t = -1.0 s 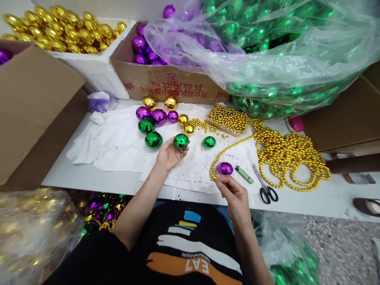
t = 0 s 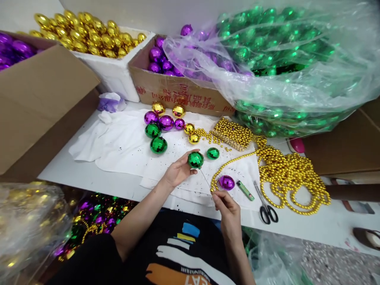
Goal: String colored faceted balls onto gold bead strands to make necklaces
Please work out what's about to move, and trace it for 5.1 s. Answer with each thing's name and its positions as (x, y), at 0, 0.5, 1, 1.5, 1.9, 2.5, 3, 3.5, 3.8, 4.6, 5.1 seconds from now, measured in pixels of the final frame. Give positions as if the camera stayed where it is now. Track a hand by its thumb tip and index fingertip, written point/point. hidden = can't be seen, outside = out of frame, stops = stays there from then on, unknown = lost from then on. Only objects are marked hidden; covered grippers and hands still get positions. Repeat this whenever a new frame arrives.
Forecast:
green faceted ball: (195, 160) (192, 160) (194, 161) (191, 161) (191, 161) (191, 162) (191, 162) (190, 160) (199, 160) (220, 165) (224, 171)
long metal needle: (206, 181) (204, 182) (209, 175) (207, 178) (206, 174) (203, 170) (202, 170) (178, 138) (200, 128) (228, 132) (219, 153)
left hand: (189, 156)/(198, 150) (186, 157)/(195, 150) (188, 155)/(197, 158) (185, 155)/(193, 159) (184, 154)/(193, 159) (184, 154)/(191, 159) (185, 154)/(192, 159) (188, 145)/(192, 148) (208, 137)/(214, 140) (211, 144)/(215, 147) (204, 138)/(205, 138)
right hand: (213, 195)/(212, 194) (206, 195)/(205, 184) (219, 185)/(216, 184) (214, 188)/(207, 180) (211, 182)/(205, 176) (208, 174)/(202, 172) (205, 173)/(199, 172) (210, 171)/(208, 166) (202, 160)/(200, 149) (227, 160)/(223, 157) (227, 171)/(225, 166)

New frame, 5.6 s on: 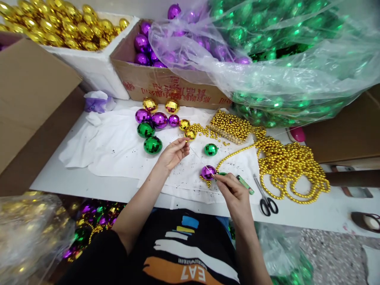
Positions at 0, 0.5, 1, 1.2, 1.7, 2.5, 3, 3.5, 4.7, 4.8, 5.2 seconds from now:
green faceted ball: (222, 176) (215, 172) (207, 169) (212, 176) (214, 179) (220, 183) (211, 183) (202, 182) (188, 178) stops
gold faceted ball: (190, 135) (190, 135) (191, 135) (192, 135) (193, 136) (179, 148) (180, 151) stops
long metal needle: (202, 162) (199, 149) (189, 136) (204, 146) (213, 151) (206, 167) (199, 169) (195, 168) (190, 161) stops
left hand: (187, 142)/(188, 139) (203, 152)/(204, 154) (193, 136)/(197, 140) (199, 140)/(204, 144) (198, 139)/(194, 129) (172, 145)/(181, 144) (173, 147)/(183, 147) (175, 147)/(184, 149) stops
right hand: (217, 180)/(212, 175) (207, 173)/(207, 162) (212, 166)/(206, 170) (213, 165)/(211, 169) (220, 171)/(217, 168) (237, 181)/(243, 184) (218, 184)/(219, 184) (205, 180)/(202, 178) (195, 167)/(188, 166) (196, 165)/(192, 166) (195, 168)/(191, 167)

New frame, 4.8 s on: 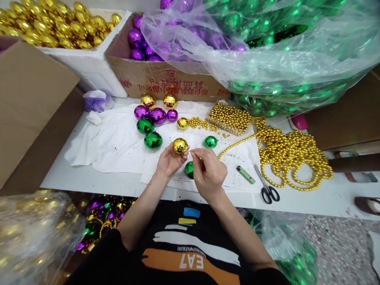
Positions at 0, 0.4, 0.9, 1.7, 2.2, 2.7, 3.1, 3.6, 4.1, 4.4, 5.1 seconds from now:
green faceted ball: (189, 169) (189, 171) (187, 171) (183, 161) (194, 160) stops
gold faceted ball: (180, 146) (181, 147) (182, 147) (182, 156) (179, 157) (180, 161) (182, 151) stops
long metal needle: (188, 151) (190, 152) (185, 132) (169, 75) (218, 129) (257, 119) (281, 114) (308, 124) (203, 156) (200, 159) (196, 159)
left hand: (174, 142)/(182, 142) (175, 142)/(184, 144) (176, 143)/(184, 144) (181, 94)/(203, 92) (193, 156)/(193, 156) (186, 153)/(185, 154) (197, 142)/(204, 133) (201, 130)/(203, 128) (189, 137)/(191, 133) (184, 140)/(186, 137) (181, 142)/(184, 140)
right hand: (194, 155)/(190, 156) (194, 158)/(190, 157) (193, 156)/(187, 155) (185, 132)/(180, 136) (251, 103)/(240, 114) unknown

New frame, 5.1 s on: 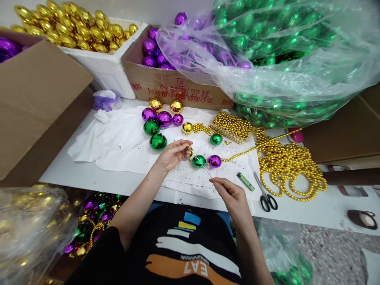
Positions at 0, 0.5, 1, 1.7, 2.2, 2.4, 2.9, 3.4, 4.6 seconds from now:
gold faceted ball: (187, 153) (187, 153) (187, 153) (187, 153) (184, 164) (181, 171) (183, 178) stops
long metal needle: (201, 162) (158, 65) (131, 38) (221, 22) (270, 49) (281, 55) (245, 118) (236, 129) (259, 118)
left hand: (188, 145)/(190, 143) (171, 66)/(175, 81) (137, 23)/(137, 50) (190, 153)/(193, 127) (192, 156)/(194, 160) (188, 159)/(188, 165) (177, 145)/(178, 141) (153, 135)/(151, 133) (170, 144)/(158, 136)
right hand: (213, 181)/(209, 181) (204, 126)/(194, 108) (178, 111)/(177, 118) (198, 57)/(187, 81) unknown

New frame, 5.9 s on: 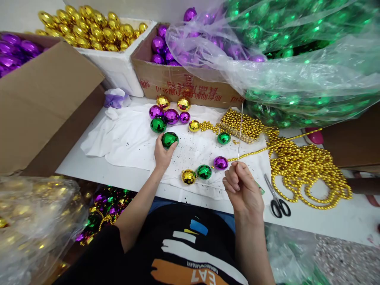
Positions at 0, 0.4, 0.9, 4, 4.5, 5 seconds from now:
long metal needle: (240, 133) (226, 132) (215, 142) hidden hidden hidden
left hand: (176, 142)/(165, 133) (177, 142)/(165, 132) (165, 137)/(183, 141) unknown
right hand: (237, 164)/(234, 166) (226, 164)/(224, 160) (216, 165)/(213, 161) unknown

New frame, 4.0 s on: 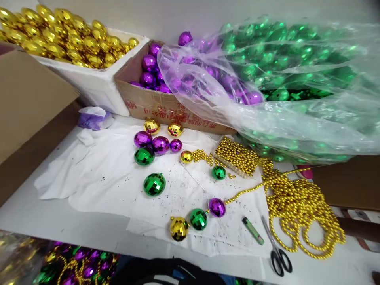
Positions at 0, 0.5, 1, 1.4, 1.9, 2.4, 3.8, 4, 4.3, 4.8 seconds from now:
large purple faceted ball: (160, 145) (160, 145) (160, 145) (160, 145) (160, 145) (159, 147) (181, 197) (186, 198) (181, 194) (180, 191)
long metal needle: hidden hidden hidden hidden hidden (330, 255) (209, 243) (213, 246) (229, 260) outside

